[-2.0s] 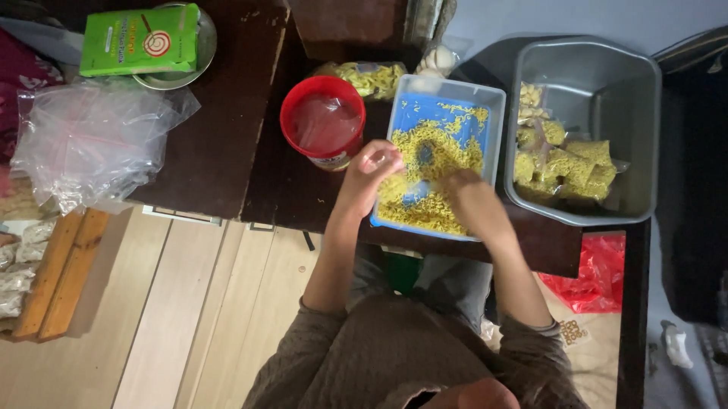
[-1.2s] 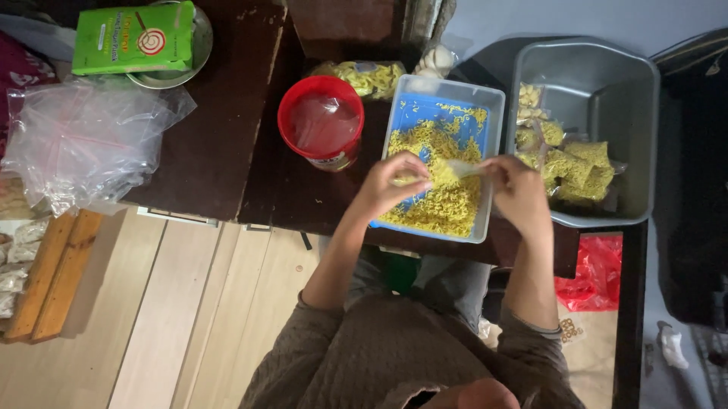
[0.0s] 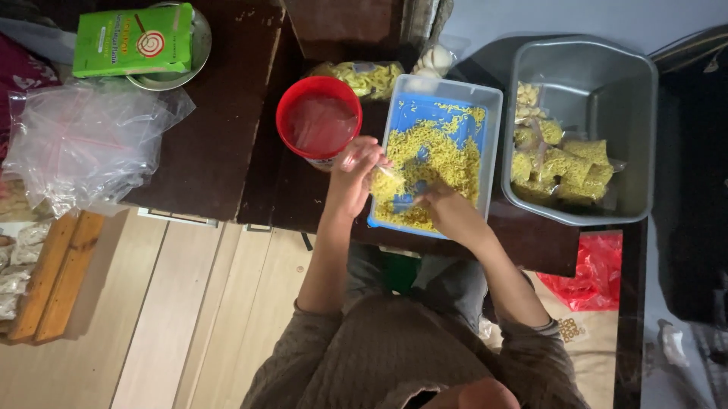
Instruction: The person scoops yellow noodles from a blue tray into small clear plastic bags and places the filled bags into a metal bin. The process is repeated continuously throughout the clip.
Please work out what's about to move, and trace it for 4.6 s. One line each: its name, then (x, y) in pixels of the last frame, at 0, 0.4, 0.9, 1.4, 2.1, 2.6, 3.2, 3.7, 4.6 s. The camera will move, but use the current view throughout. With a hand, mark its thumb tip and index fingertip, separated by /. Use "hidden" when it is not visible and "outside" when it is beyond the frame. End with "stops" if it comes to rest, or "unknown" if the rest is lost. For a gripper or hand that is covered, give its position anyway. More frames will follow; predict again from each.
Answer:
clear plastic spoon: (409, 203) (420, 196) (462, 158) (449, 156) (413, 203) (460, 164) (448, 165) (409, 205) (437, 166)
small clear plastic bag: (381, 172) (374, 172) (417, 180) (403, 170) (382, 165) (410, 178) (406, 173) (387, 168) (413, 178)
left hand: (378, 154)/(374, 141) (387, 165)/(382, 152) (439, 191)/(432, 165) (427, 174)/(417, 152) (403, 164)/(391, 145) (434, 189)/(428, 164) (428, 183)/(420, 158) (407, 166)/(399, 148) (434, 194)/(430, 167)
right hand: (428, 202)/(421, 200) (439, 195)/(430, 194) (499, 168)/(479, 157) (491, 168)/(469, 161) (429, 196)/(421, 191) (504, 166)/(483, 162) (492, 177)/(466, 168) (431, 201)/(418, 194) (487, 174)/(459, 163)

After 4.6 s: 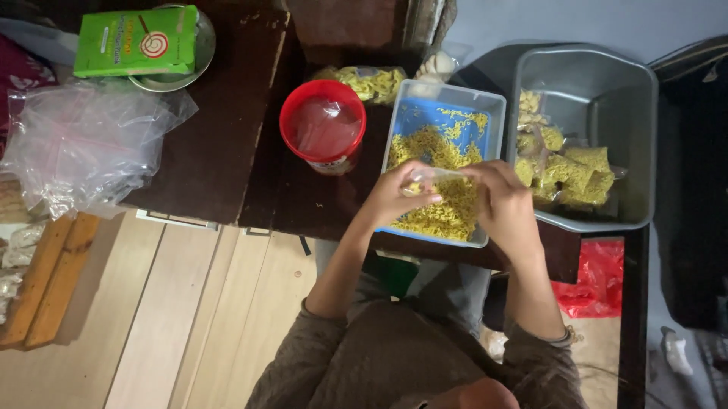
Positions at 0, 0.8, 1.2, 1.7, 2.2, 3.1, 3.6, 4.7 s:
clear plastic spoon: (441, 174) (416, 209) (453, 183) (448, 174) (428, 191) (469, 173) (447, 173) (415, 213)
small clear plastic bag: (416, 186) (386, 175) (395, 178) (423, 187) (397, 180) (420, 185) (424, 186) (392, 186)
left hand: (438, 202)/(434, 175) (411, 177)/(396, 153) (421, 189)/(411, 164) (443, 203)/(437, 171) (418, 178)/(408, 155) (438, 198)/(436, 177) (442, 201)/(443, 173) (410, 181)/(407, 174)
right hand: (491, 183)/(463, 172) (433, 203)/(423, 201) (483, 189)/(466, 182) (488, 176)/(464, 170) (456, 197)/(442, 188) (510, 178)/(488, 174) (492, 181)/(465, 171) (433, 211)/(421, 209)

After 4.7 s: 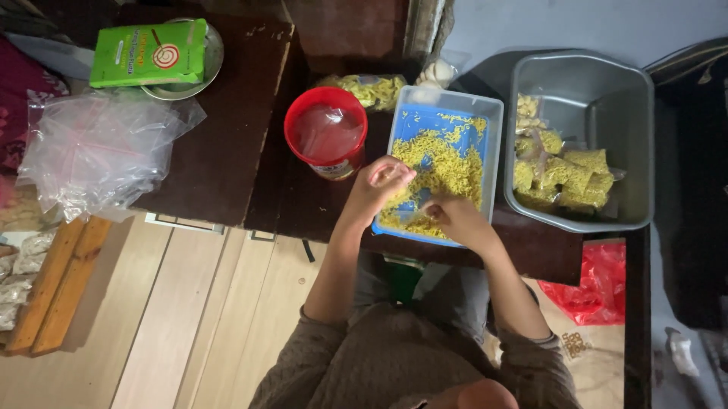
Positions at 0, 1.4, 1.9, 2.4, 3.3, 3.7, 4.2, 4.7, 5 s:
clear plastic spoon: (417, 214) (468, 162) (439, 193) (416, 217) (452, 175) (451, 163) (418, 207) (476, 168) (450, 175)
small clear plastic bag: (394, 185) (423, 201) (418, 202) (411, 199) (429, 191) (410, 181) (395, 182) (425, 189) (432, 187)
left hand: (412, 180)/(408, 173) (441, 200)/(437, 187) (433, 180)/(435, 178) (433, 189)/(432, 185) (448, 206)/(445, 194) (431, 190)/(427, 180) (417, 176)/(410, 165) (446, 203)/(440, 193) (452, 206)/(450, 196)
right hand: (434, 211)/(423, 209) (512, 176)/(494, 166) (463, 202)/(456, 195) (426, 214)/(424, 209) (494, 185)/(471, 175) (488, 177)/(472, 173) (435, 203)/(427, 198) (514, 175)/(494, 168) (495, 179)/(467, 171)

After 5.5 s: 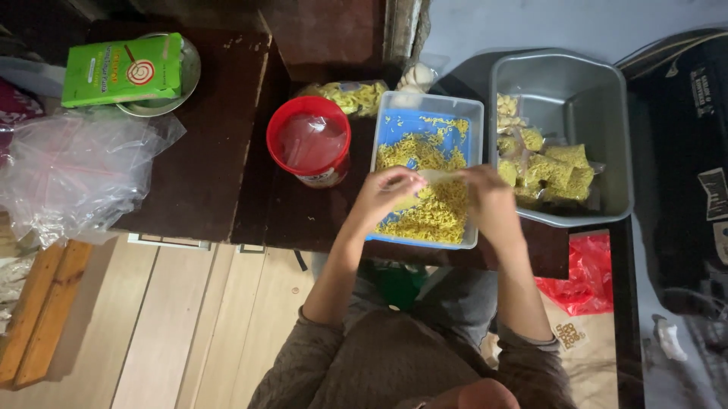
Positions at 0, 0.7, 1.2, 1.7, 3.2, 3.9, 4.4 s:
clear plastic spoon: (440, 176) (413, 216) (454, 179) (441, 181) hidden hidden hidden
small clear plastic bag: (403, 191) (388, 191) (413, 198) (415, 201) (417, 216) stops
left hand: (422, 189)/(423, 182) (415, 191)/(407, 182) (437, 214)/(434, 204) (438, 216)/(436, 200) (418, 200)/(423, 198) (417, 204)/(418, 204) (420, 202)/(417, 203)
right hand: (473, 182)/(455, 175) (429, 208)/(418, 210) (491, 185)/(475, 181) (483, 187)/(464, 181) (426, 200)/(424, 196) (426, 205)/(428, 203) (428, 206)/(427, 204)

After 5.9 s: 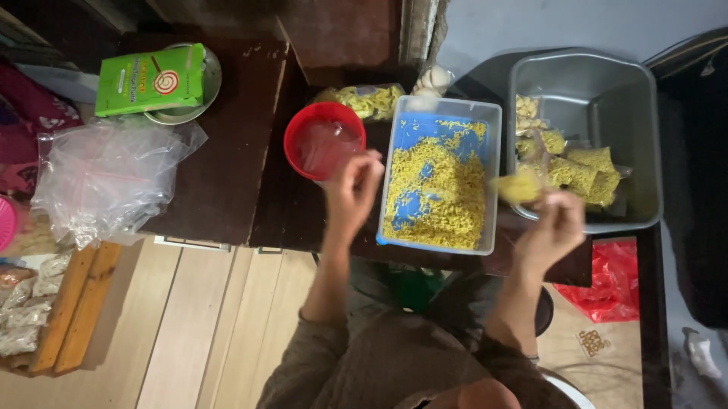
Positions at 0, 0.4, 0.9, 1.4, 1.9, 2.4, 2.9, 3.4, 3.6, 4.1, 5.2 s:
clear plastic spoon: hidden hidden (438, 189) (437, 193) (435, 193) (438, 193) (452, 190) (451, 202) hidden hidden (451, 180)
small clear plastic bag: (520, 187) (553, 186) stops
small clear plastic bag: hidden hidden hidden hidden (329, 131) (326, 130) (403, 168) (422, 182) (411, 192) (382, 191) (441, 186)
left hand: (381, 167)/(377, 162) (320, 148)/(324, 143) (327, 139)/(331, 137) (322, 148)/(321, 130) (323, 149)/(321, 123) (312, 125)/(315, 117) (398, 175)/(397, 171) (435, 202)/(441, 206) (432, 199)/(436, 206) (399, 193)/(387, 170) (456, 190)/(451, 160)
right hand: (548, 191)/(544, 201) (489, 181)/(489, 174) (456, 202)/(457, 192) (455, 193)/(451, 187) (451, 195)/(447, 191) (452, 195)/(449, 191) (470, 200)/(462, 194) (466, 213)/(459, 204) (451, 221)/(441, 216) (483, 183)/(475, 182) (472, 180)/(468, 184)

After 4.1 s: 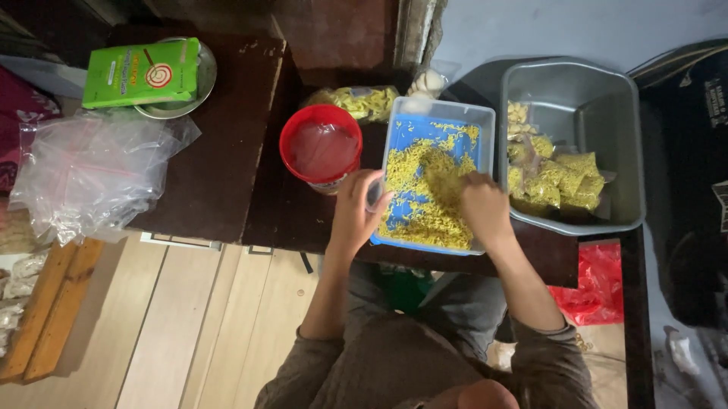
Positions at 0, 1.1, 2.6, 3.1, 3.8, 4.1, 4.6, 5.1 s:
clear plastic spoon: hidden (443, 183) (456, 183) (455, 169) (420, 208) (440, 197) (435, 175) (411, 209)
small clear plastic bag: (377, 192) (434, 189) (414, 191) (413, 188) (367, 182) (401, 185) (419, 184) (371, 174)
left hand: (393, 195)/(382, 171) (449, 192)/(444, 163) (419, 188)/(416, 180) (433, 190)/(425, 174) (389, 179)/(381, 163) (412, 190)/(405, 176) (439, 185)/(434, 171) (372, 158)/(374, 143)
right hand: (474, 187)/(467, 186) (464, 183)/(460, 187) (476, 182)/(473, 175) (480, 178)/(470, 169) (437, 209)/(427, 205) (465, 199)/(453, 192) (475, 185)/(456, 176) (428, 211)/(414, 213)

